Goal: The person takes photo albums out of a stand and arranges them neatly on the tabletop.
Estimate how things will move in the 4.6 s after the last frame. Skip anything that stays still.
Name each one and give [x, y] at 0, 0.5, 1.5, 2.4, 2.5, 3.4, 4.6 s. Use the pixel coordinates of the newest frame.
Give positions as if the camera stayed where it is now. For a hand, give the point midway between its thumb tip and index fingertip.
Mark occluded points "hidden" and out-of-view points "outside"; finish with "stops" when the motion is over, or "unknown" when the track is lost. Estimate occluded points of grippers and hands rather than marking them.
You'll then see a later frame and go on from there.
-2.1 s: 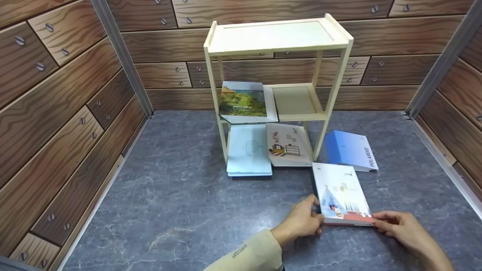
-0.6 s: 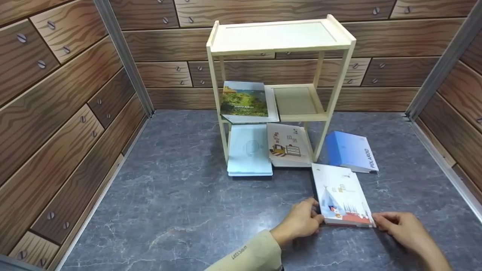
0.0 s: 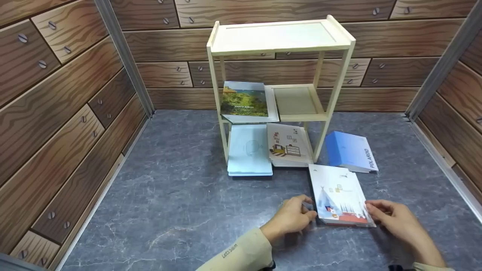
left hand: [320, 209] [306, 201] [255, 158] [239, 135] [238, 134] [239, 128] [240, 129]
right hand: [369, 205] [355, 195] [322, 168] [301, 144] [299, 142] [286, 130] [284, 132]

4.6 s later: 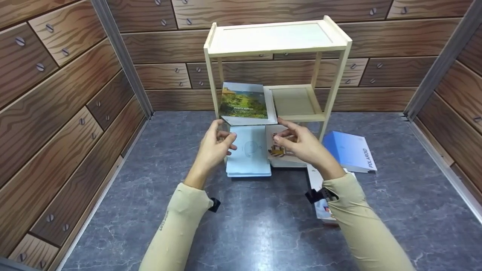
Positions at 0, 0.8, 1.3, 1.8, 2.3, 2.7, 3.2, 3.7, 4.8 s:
photo album with green coastal painting cover: [247, 104] [249, 108] [250, 109] [249, 110] [248, 110] [248, 110] [252, 113] [259, 123] [272, 162]
left hand: [239, 130] [240, 135] [239, 135] [236, 129] [232, 122] [234, 124] [237, 132] [243, 148] [258, 192]
right hand: [282, 132] [285, 135] [287, 136] [288, 132] [286, 131] [286, 133] [289, 139] [296, 152] [308, 192]

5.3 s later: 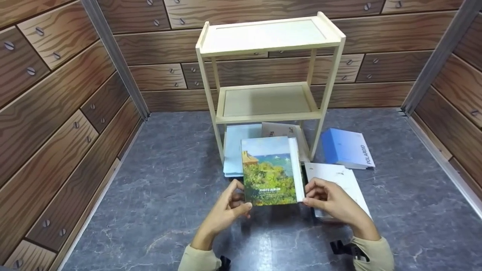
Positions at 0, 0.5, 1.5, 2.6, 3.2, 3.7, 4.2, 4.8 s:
photo album with green coastal painting cover: [271, 171] [272, 179] [274, 192] [278, 202] [279, 206] stops
left hand: [257, 200] [256, 208] [258, 218] [262, 228] [263, 231] stops
right hand: [309, 200] [310, 208] [310, 219] [315, 228] [315, 232] [314, 234] stops

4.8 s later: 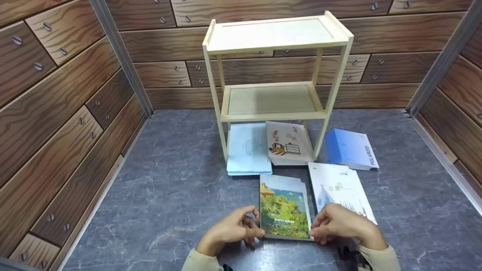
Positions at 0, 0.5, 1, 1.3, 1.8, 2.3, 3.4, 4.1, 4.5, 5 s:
left hand: [269, 230] [264, 228] [262, 199] [264, 179] [269, 165] [273, 161] [277, 159] stops
right hand: [314, 234] [315, 226] [320, 195] [321, 175] [319, 163] [313, 160] [312, 167] stops

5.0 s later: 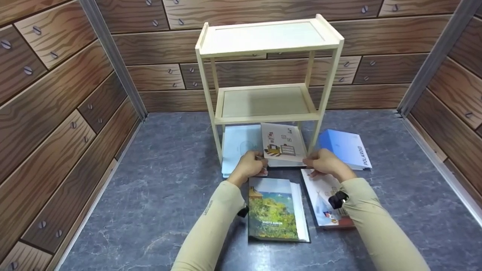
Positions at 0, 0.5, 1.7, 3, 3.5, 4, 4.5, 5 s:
white photo album with yellow armchair illustration: [284, 144] [283, 144] [281, 143] [273, 145] [267, 150] [258, 159] [249, 171] [239, 181]
left hand: [273, 160] [273, 160] [269, 153] [260, 161] [252, 171] [243, 183] [234, 195] [225, 204]
right hand: [309, 166] [310, 166] [304, 164] [300, 170] [294, 179] [287, 189] [279, 201] [270, 210]

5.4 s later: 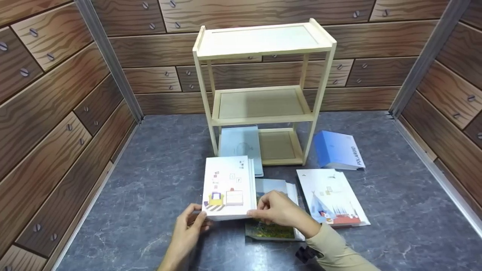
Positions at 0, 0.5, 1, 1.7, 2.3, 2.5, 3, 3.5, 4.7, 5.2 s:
white photo album with yellow armchair illustration: [229, 187] [222, 194] [215, 200] [210, 206] [208, 207] stops
left hand: [215, 212] [208, 217] [201, 223] [197, 229] [194, 229] [194, 229] [193, 229] [194, 231] [192, 222] [204, 205]
right hand: [260, 217] [253, 223] [246, 228] [241, 233] [238, 236] [239, 239] [238, 242] [237, 242] [238, 236] [241, 224]

